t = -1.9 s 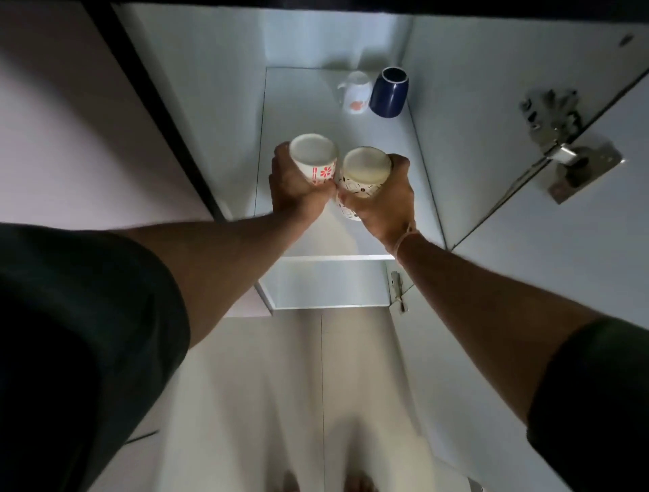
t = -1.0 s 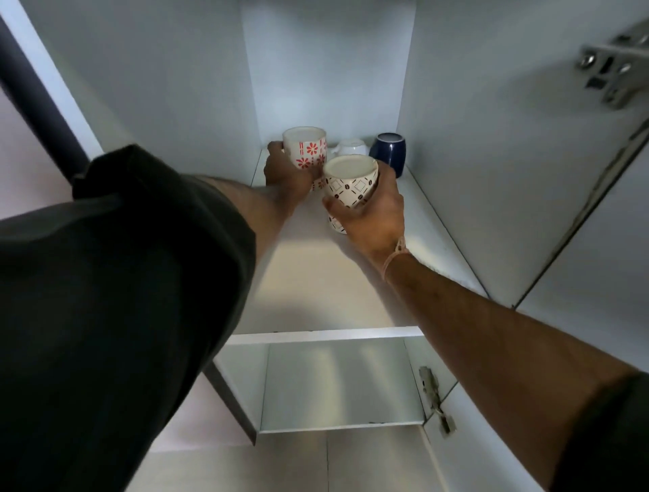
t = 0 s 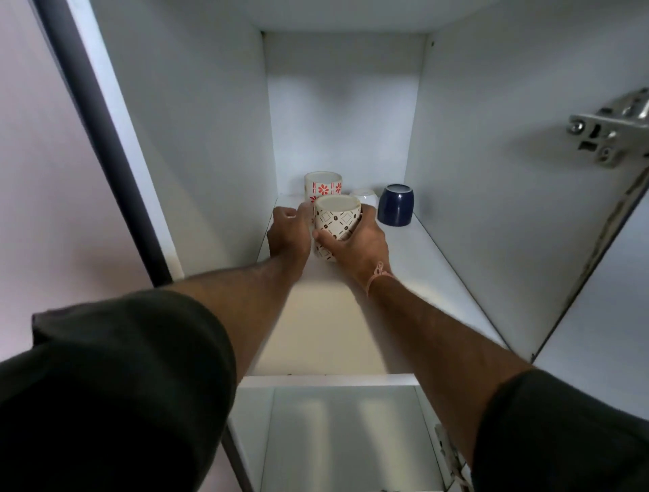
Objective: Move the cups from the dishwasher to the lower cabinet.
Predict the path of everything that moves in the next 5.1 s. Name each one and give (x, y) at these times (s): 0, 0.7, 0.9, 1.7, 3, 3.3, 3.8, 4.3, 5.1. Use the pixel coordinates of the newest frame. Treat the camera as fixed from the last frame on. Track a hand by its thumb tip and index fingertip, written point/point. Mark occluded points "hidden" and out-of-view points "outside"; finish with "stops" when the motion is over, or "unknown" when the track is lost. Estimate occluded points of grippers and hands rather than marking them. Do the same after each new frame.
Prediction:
lattice-patterned mug: (337, 221) (317, 212) (315, 210) (315, 211) hidden hidden hidden hidden hidden
left hand: (302, 205)/(297, 216) (327, 220)/(297, 208) (323, 219)/(298, 207) (320, 222)/(287, 209) (436, 197)/(352, 188) unknown
right hand: (314, 232)/(352, 212) (311, 224)/(332, 209) (308, 226)/(331, 209) (323, 239)/(344, 224) (501, 178)/(493, 177) unknown

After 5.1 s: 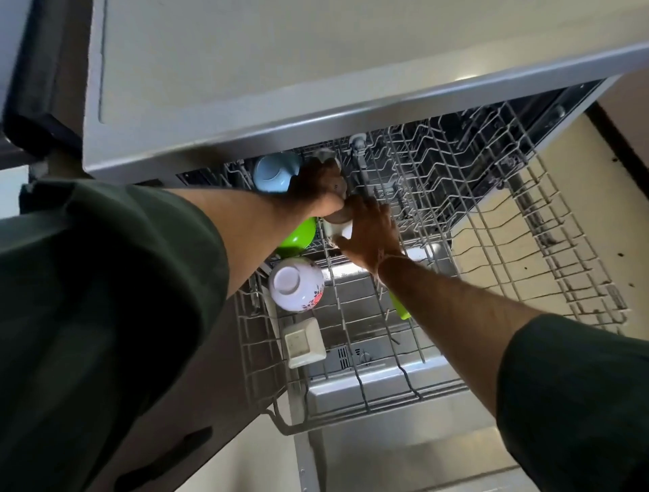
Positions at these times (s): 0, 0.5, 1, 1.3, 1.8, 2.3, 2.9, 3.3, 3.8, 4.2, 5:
small white cup: hidden hidden (324, 192) (288, 220) outside outside (34, 230) (85, 196) (109, 166) (106, 168) (99, 168)
small white cup with gold ring: (338, 225) (340, 228) (346, 238) (332, 269) outside outside (87, 235) (135, 201) (149, 168) stops
right hand: (334, 238)/(350, 201) (334, 249)/(350, 212) (334, 258)/(356, 219) (304, 293)/(346, 246) outside outside (70, 247)/(97, 222) (118, 209)/(142, 188) (130, 172)/(157, 156) (131, 174)/(156, 156) (132, 175)/(154, 164)

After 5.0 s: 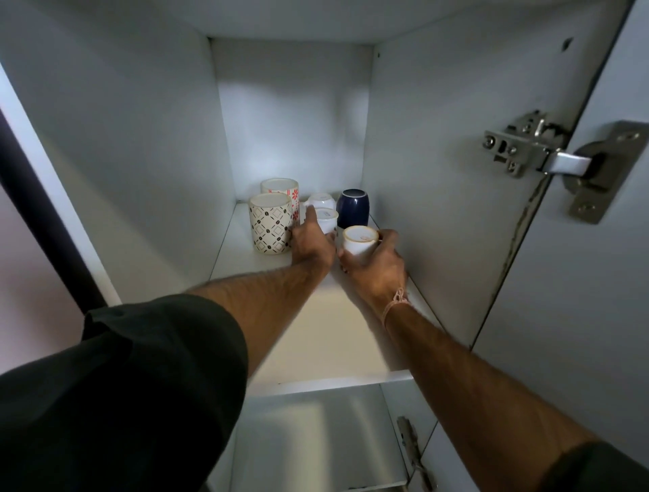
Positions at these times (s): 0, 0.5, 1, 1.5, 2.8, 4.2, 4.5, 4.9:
small white cup: (326, 221) (325, 219) (316, 203) stops
small white cup with gold ring: (360, 243) (346, 238) (330, 230) (326, 232) (327, 227) (319, 227) stops
left hand: (329, 232)/(311, 205) (317, 238)/(314, 223) (316, 241)/(307, 234) (285, 242)/(244, 219) (331, 244)/(316, 219) (315, 238)/(307, 240) (317, 249)/(306, 244) (321, 268)/(311, 246)
right hand: (339, 247)/(371, 238) (336, 246)/(358, 228) (324, 241)/(341, 224) (322, 245)/(339, 226) (323, 244)/(333, 220) (316, 249)/(339, 227) (316, 250)/(347, 232) (330, 266)/(341, 252)

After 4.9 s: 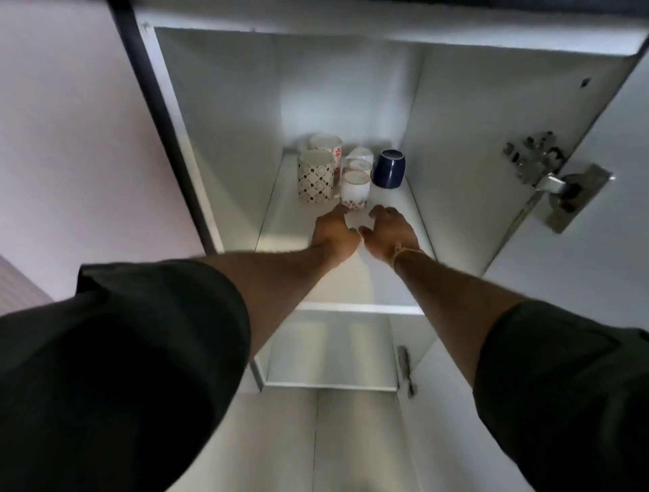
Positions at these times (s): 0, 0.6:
left hand: (353, 228)/(347, 207) (343, 277)/(330, 242)
right hand: (361, 226)/(371, 214) (415, 276)/(426, 248)

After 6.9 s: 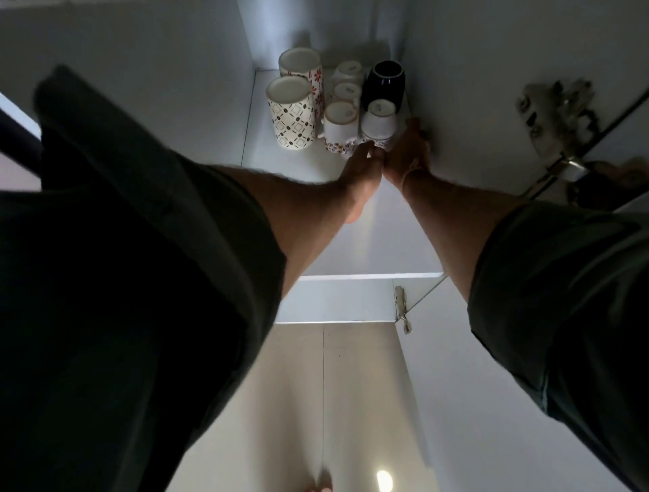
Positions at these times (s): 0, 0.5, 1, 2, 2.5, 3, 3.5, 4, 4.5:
pink cabinet door with black handle: (507, 396) (507, 396) (507, 396) (501, 406) (357, 373) (338, 297) (342, 286) hidden hidden

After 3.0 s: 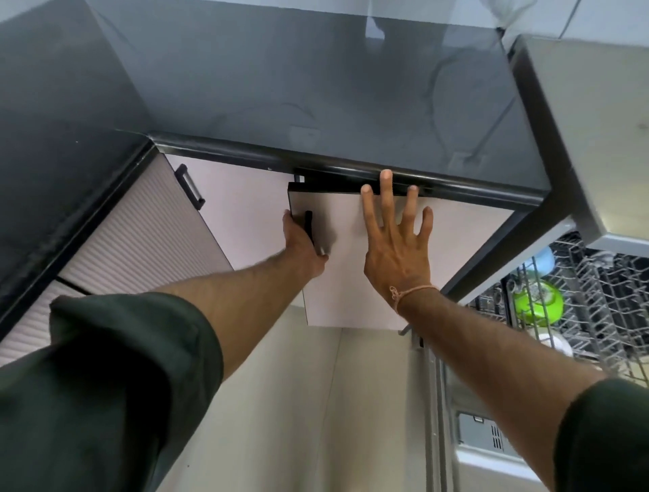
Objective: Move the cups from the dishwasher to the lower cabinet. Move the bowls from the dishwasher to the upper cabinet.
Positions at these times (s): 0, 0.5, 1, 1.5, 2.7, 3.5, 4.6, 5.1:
pink cabinet door with black handle: (380, 259) (384, 253) (382, 261) (346, 284) hidden hidden hidden hidden
left hand: (294, 211)/(316, 219) (299, 202)/(312, 210) (297, 190)/(316, 188) outside/(188, 14) unknown
right hand: (383, 242)/(374, 188) (365, 251)/(374, 195) (351, 203)/(348, 167) outside unknown

